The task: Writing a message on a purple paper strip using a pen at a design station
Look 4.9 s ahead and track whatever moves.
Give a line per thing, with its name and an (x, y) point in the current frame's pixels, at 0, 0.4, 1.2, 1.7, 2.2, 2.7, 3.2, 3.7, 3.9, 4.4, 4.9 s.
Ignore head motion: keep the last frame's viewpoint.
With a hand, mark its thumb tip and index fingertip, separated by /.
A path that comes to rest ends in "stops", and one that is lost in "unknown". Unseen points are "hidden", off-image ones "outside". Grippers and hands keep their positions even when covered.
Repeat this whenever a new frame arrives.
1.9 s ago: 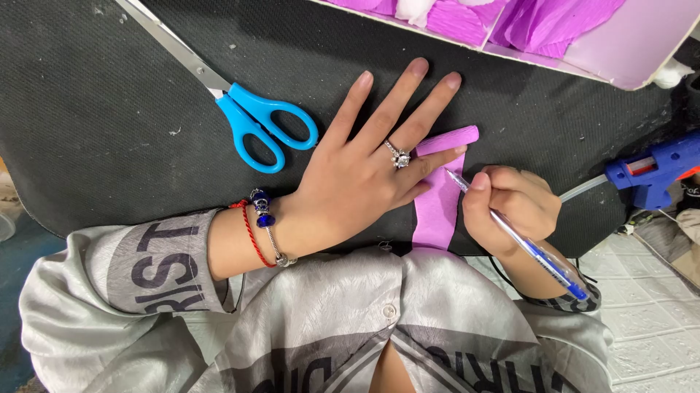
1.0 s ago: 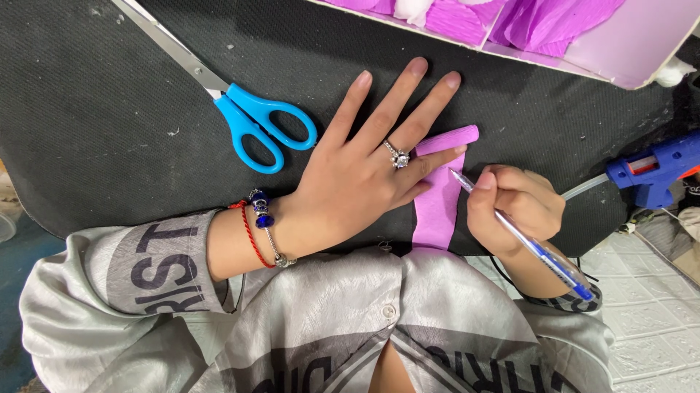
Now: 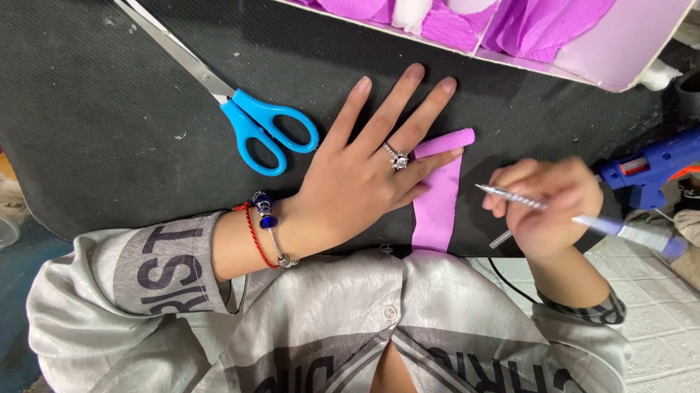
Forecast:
blue and clear ballpoint pen: (574, 217) (531, 229) (523, 233) (527, 234) (546, 224) (487, 253) (472, 252) (473, 250) (474, 249) stops
left hand: (450, 166)/(476, 134) (448, 170)/(474, 136) (452, 170)/(475, 135) (454, 169)/(476, 136) (452, 169)/(476, 140) (456, 178)/(478, 138) (447, 178)/(472, 131) (450, 184)/(470, 130) (448, 185)/(469, 130) (452, 182)/(472, 130) (456, 186)/(472, 130)
right hand: (574, 191)/(527, 191) (491, 171)/(500, 199) (487, 170)/(500, 207) (490, 169)/(503, 206) (498, 159)/(497, 197) (450, 198)/(461, 225) (439, 193)/(455, 228) (441, 189)/(457, 226) (444, 189)/(455, 223) (441, 189)/(454, 224) (449, 187)/(459, 222)

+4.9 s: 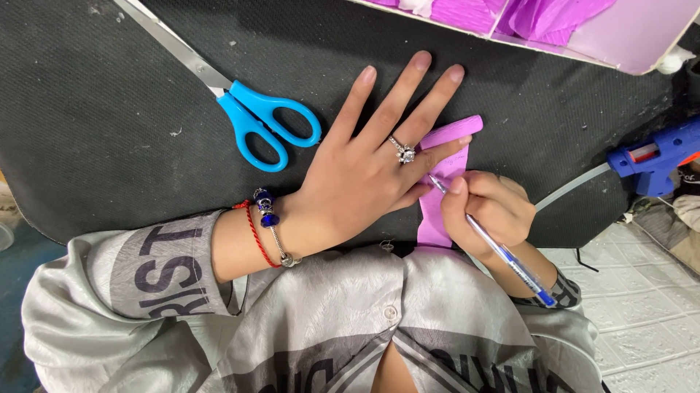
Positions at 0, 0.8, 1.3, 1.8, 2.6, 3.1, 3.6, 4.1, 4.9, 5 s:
blue and clear ballpoint pen: (490, 240) (493, 240) (495, 239) (499, 239) (514, 232) (505, 240) (507, 238) (509, 237) stops
left hand: (467, 176)/(485, 117) (466, 172)/(484, 116) (465, 172)/(484, 116) (466, 185)/(482, 122) (452, 175)/(485, 122) (441, 186)/(487, 125) (443, 183)/(488, 123) (457, 175)/(486, 120) (456, 173)/(489, 118) (459, 169)/(488, 120)
right hand: (459, 178)/(469, 214) (463, 178)/(469, 209) (470, 178)/(479, 210) (472, 178)/(485, 215) (482, 179)/(491, 208) (475, 176)/(482, 211) (477, 178)/(486, 210) (478, 177)/(486, 206) (487, 176)/(495, 207) (483, 173)/(489, 204)

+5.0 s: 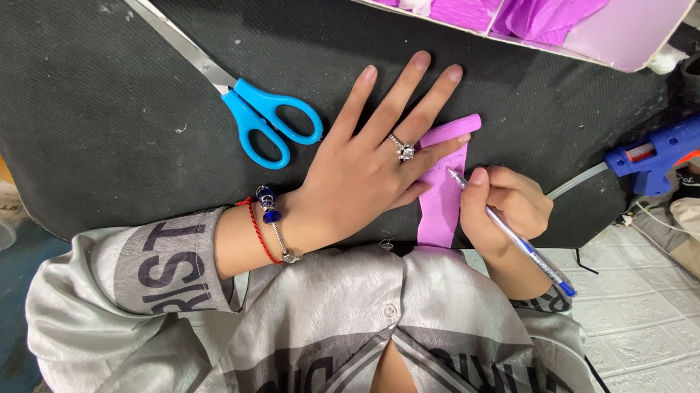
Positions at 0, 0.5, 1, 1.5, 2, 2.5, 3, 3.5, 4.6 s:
blue and clear ballpoint pen: (511, 231) (513, 232) (514, 231) (515, 230) (519, 231) (576, 198) (536, 227) stops
left hand: (456, 166)/(484, 117) (450, 176)/(486, 118) (452, 174)/(486, 118) (448, 178)/(486, 118) (443, 180)/(488, 118) (438, 181)/(487, 118) (455, 163)/(483, 117) (451, 171)/(482, 119) (447, 178)/(482, 117)
right hand: (480, 171)/(486, 202) (488, 171)/(492, 203) (488, 170)/(492, 203) (494, 168)/(497, 202) (494, 168)/(500, 201) (564, 165)/(540, 164) (484, 162)/(507, 200) (481, 161)/(502, 199) (491, 155)/(505, 195)

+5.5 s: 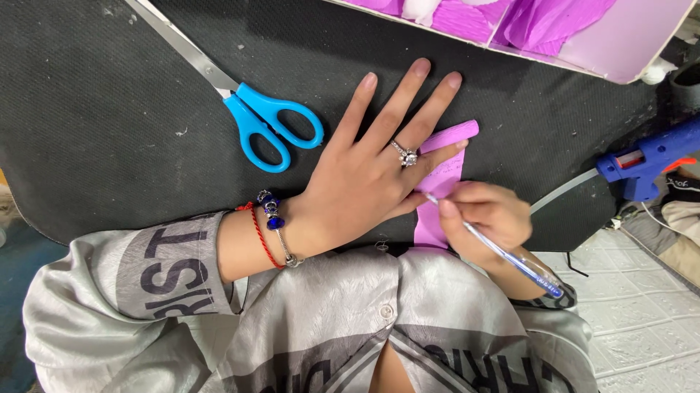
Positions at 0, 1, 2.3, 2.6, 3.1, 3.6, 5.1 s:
blue and clear ballpoint pen: (492, 245) (473, 250) (476, 250) (480, 249) (477, 248) (484, 246) (489, 247)
right hand: (442, 200)/(457, 218) (438, 194)/(454, 226) (446, 189)/(458, 224) (448, 191)/(457, 222) (445, 187)/(458, 222) (449, 186)/(462, 221) (459, 186)/(470, 216)

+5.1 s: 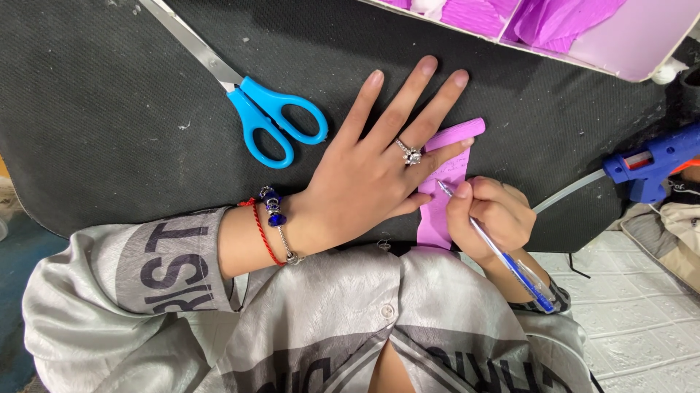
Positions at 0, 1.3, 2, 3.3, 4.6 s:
blue and clear ballpoint pen: (494, 246) (504, 244) (501, 245) (515, 240) (512, 241)
right hand: (465, 184)/(475, 214) (468, 188)/(478, 214) (471, 182)/(478, 212) (481, 183)/(486, 207) (484, 180)/(491, 210)

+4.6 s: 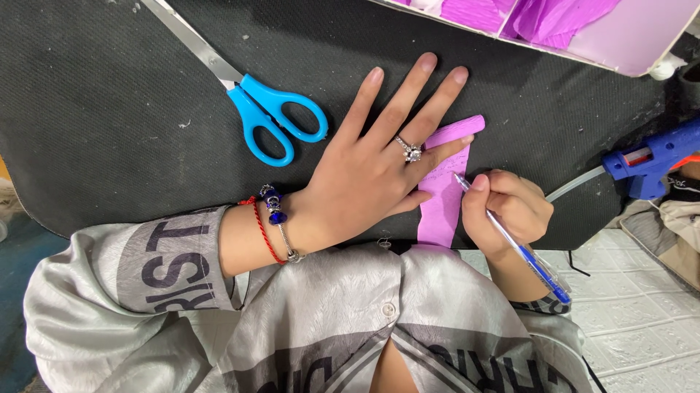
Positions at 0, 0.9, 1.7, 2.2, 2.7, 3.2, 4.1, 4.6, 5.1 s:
blue and clear ballpoint pen: (511, 237) (512, 236) (521, 237) (523, 236) (520, 236) (520, 236) (523, 233) (524, 234) (586, 211)
left hand: (459, 179)/(488, 117) (460, 177)/(488, 116) (444, 187)/(488, 115) (455, 177)/(489, 116) (448, 184)/(489, 117) (463, 169)/(485, 118) (441, 198)/(491, 120) (457, 179)/(486, 114) (437, 202)/(493, 122)
right hand: (482, 176)/(489, 206) (481, 173)/(485, 204) (494, 174)/(497, 204) (495, 176)/(498, 204) (493, 173)/(499, 207) (496, 174)/(499, 204) (498, 170)/(502, 203) (499, 172)/(502, 203) (588, 167)/(567, 192)

